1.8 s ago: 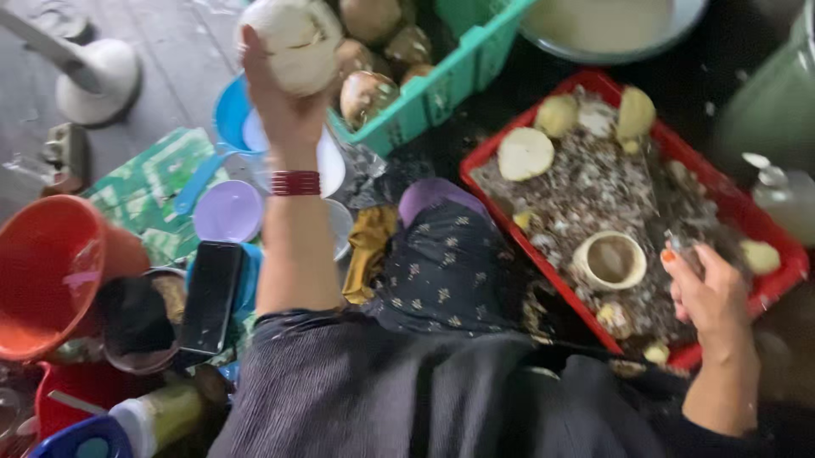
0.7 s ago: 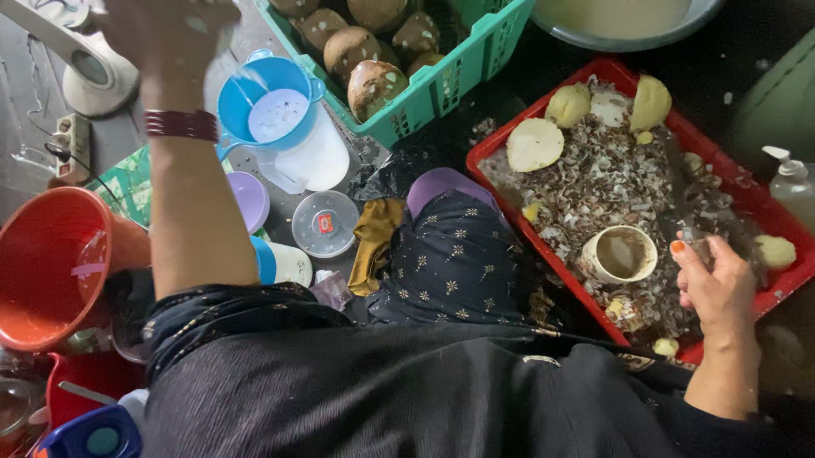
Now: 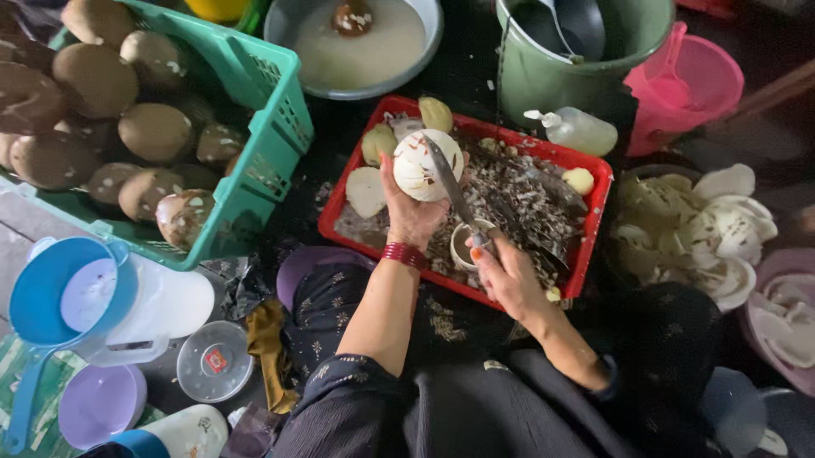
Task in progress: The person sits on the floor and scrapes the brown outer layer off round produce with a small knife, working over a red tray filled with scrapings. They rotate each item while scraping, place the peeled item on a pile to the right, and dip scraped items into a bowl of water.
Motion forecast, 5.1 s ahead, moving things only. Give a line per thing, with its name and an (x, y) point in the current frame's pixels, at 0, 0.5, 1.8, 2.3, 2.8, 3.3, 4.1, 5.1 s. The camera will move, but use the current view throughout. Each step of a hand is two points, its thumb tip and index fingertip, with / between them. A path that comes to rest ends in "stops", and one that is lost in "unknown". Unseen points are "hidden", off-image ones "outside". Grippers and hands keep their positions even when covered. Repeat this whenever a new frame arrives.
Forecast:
peeled white coconut: (427, 164) (451, 177) (486, 199) (468, 197) (424, 140) (379, 60) (375, 64) (396, 80)
wooden-handled knife: (456, 193) (481, 207) (527, 205) stops
left hand: (381, 157)/(421, 137) (419, 174)/(445, 160) (482, 229)/(476, 178) (441, 179)/(456, 160) (419, 161)/(410, 117) (359, 78)/(349, 49) (361, 67)/(342, 61) (376, 84)/(376, 76)
right hand: (476, 243)/(467, 239) (478, 230)/(479, 237) (512, 218)/(508, 181) (474, 210)/(487, 179) (435, 163)/(434, 117) (392, 72)/(387, 45) (397, 59)/(388, 40) (431, 74)/(440, 55)

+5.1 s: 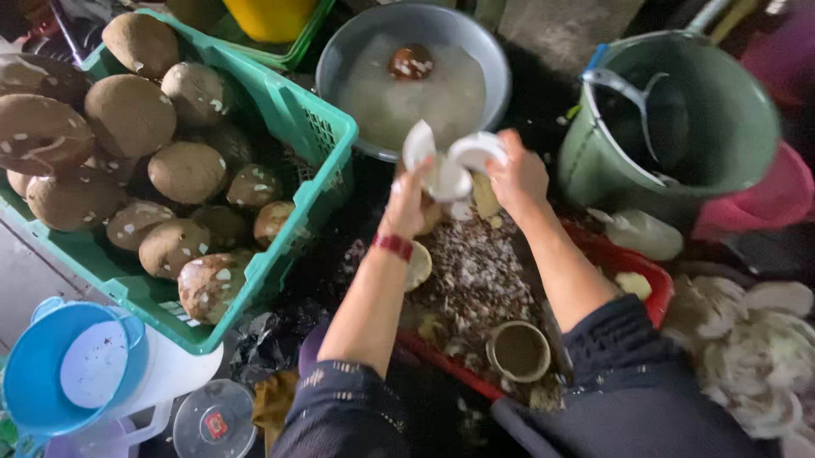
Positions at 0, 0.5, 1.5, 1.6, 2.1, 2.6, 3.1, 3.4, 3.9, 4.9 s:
peeled white coconut: (452, 159) (539, 290) outside outside (742, 389) (776, 300) (767, 313) (763, 312) hidden hidden
wooden-handled knife: (590, 351) (590, 351) (590, 351) (590, 351) (590, 351) (590, 351) (590, 351) (590, 351) (590, 351) (562, 298)
left hand: (430, 162)/(430, 147) (519, 299)/(520, 260) (505, 300)/(500, 265) (503, 299)/(497, 264) (467, 284)/(457, 256) (451, 266)/(438, 242) (458, 264)/(447, 239) (459, 263)/(447, 238) (457, 259)/(439, 234) (410, 267)/(398, 242)
right hand: (491, 158)/(504, 140) (553, 295)/(565, 265) (774, 456)/(760, 441) outside/(741, 452) (741, 385)/(769, 385) (768, 315)/(801, 298) (720, 304)/(749, 289) (740, 303)/(782, 292) (743, 280)/(757, 271) (593, 341)/(615, 307)

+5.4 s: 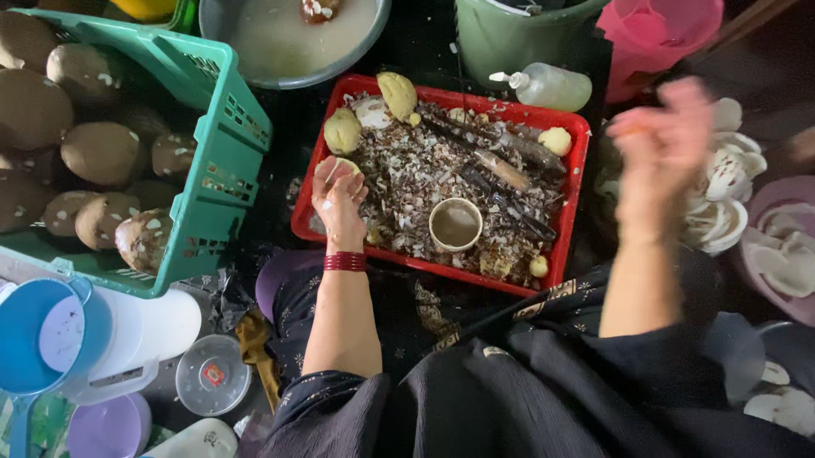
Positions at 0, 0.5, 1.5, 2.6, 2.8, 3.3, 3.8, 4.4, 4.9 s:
brown-skinned coconut: (320, 9) hidden hidden outside outside (375, 132) (462, 224) stops
small dark metal peeler: (507, 204) (507, 204) (523, 178) hidden hidden hidden (511, 190) (520, 173) (450, 154)
left hand: (347, 174)/(332, 157) (353, 177)/(339, 159) (359, 170)/(346, 153) (333, 127)/(319, 113) (327, 125)/(311, 115) (379, 160)/(397, 142) (476, 256)/(445, 188) (463, 259)/(447, 197) (460, 165)/(460, 157)
right hand: (636, 133)/(660, 111) (568, 175)/(569, 170) (536, 185)/(524, 167) (316, 28)/outside outside (412, 186)/(425, 119) (531, 209)/(530, 189) (518, 207)/(528, 174) (494, 210)/(488, 170)

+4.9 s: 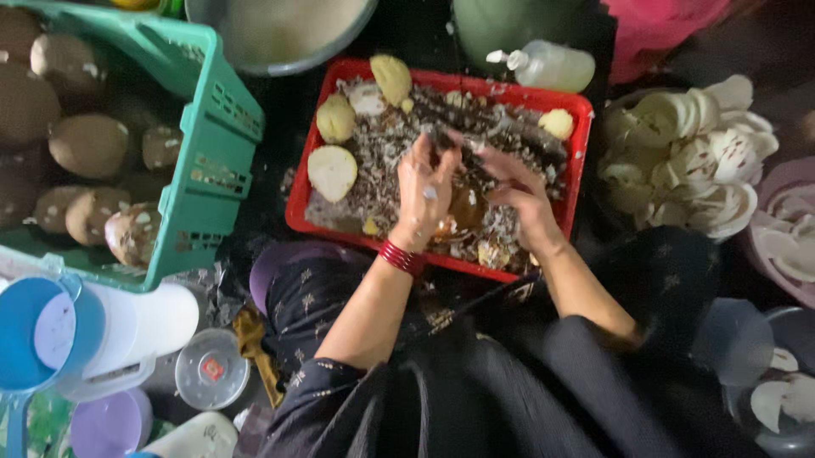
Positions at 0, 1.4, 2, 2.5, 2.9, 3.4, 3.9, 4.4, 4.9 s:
wooden-handled knife: (481, 137) (481, 137) (481, 137) (481, 137) (483, 115) (489, 121) (497, 127) stops
brown-skinned coconut: (458, 211) (458, 211) (458, 211) (458, 211) (458, 211) (458, 211) (447, 206) (447, 196) (457, 208)
small dark metal peeler: (446, 137) (458, 186) (450, 216) (415, 243) (398, 242) (498, 134) (477, 144) (452, 172) (466, 178)
left hand: (456, 148)/(456, 140) (425, 123)/(449, 129) (471, 189)/(466, 140) (440, 258)/(450, 231) (421, 212)/(425, 195) (461, 147)/(451, 120) (461, 243)/(421, 165) (472, 231)/(437, 174) (474, 244)/(439, 180)
right hand: (492, 194)/(485, 153) (666, 107)/(617, 59) (651, 83)/(606, 67) (669, 81)/(632, 41) (530, 106)/(533, 78) (493, 170)/(505, 117) (488, 167)/(470, 174) (467, 194)/(462, 189) (462, 179)/(453, 178)

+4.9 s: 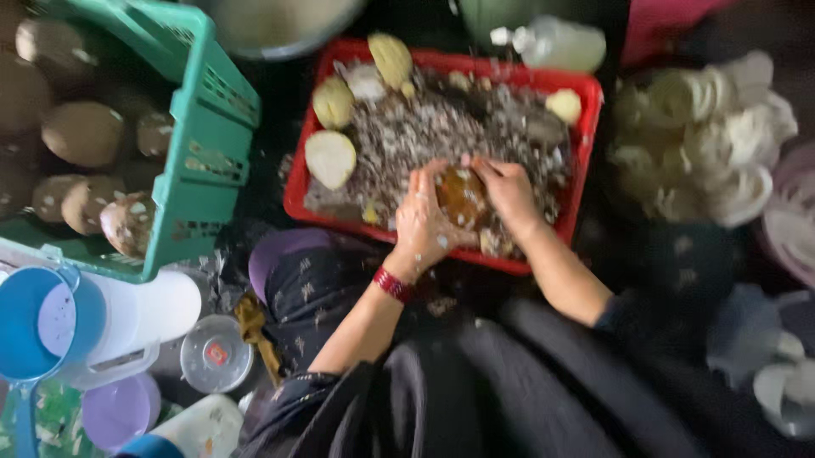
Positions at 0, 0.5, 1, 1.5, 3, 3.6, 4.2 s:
small dark metal peeler: (469, 163) (449, 178) (442, 170) (472, 159) (440, 179) (477, 149) (459, 154)
left hand: (476, 232)/(441, 166) (470, 227)/(441, 159) (470, 216)/(436, 162) (466, 234)/(450, 162) (476, 212)/(450, 156) (469, 225)/(466, 160) (470, 227)/(459, 166)
right hand: (464, 164)/(455, 163) (462, 180)/(461, 172) (452, 180)/(449, 169) (473, 153)/(465, 164) (474, 173)/(469, 170) (470, 162)/(463, 160) (467, 166)/(464, 166)

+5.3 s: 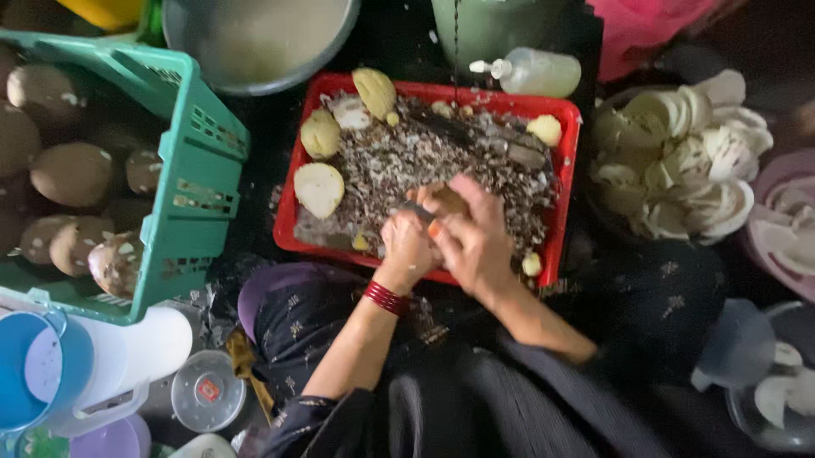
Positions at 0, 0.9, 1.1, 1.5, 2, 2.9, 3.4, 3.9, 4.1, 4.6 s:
small dark metal peeler: (418, 214) (414, 223) (435, 177) (455, 180) (449, 180) (438, 179) (406, 226) (443, 183) (442, 197) (463, 178)
left hand: (462, 225)/(439, 180) (463, 228)/(432, 171) (464, 238)/(432, 179) (457, 258)/(437, 191) (457, 252)/(432, 188) (454, 241)/(431, 186) (461, 235)/(440, 185) (460, 251)/(434, 194) (458, 246)/(436, 191) (468, 247)/(439, 184)
right hand: (449, 202)/(450, 195) (446, 225)/(447, 209) (447, 189)/(445, 177) (457, 183)/(454, 187) (465, 178)/(460, 184) (451, 202)/(449, 200) (438, 209)/(439, 194) (445, 196)/(439, 188) (454, 194)/(452, 190) (461, 198)/(458, 194)

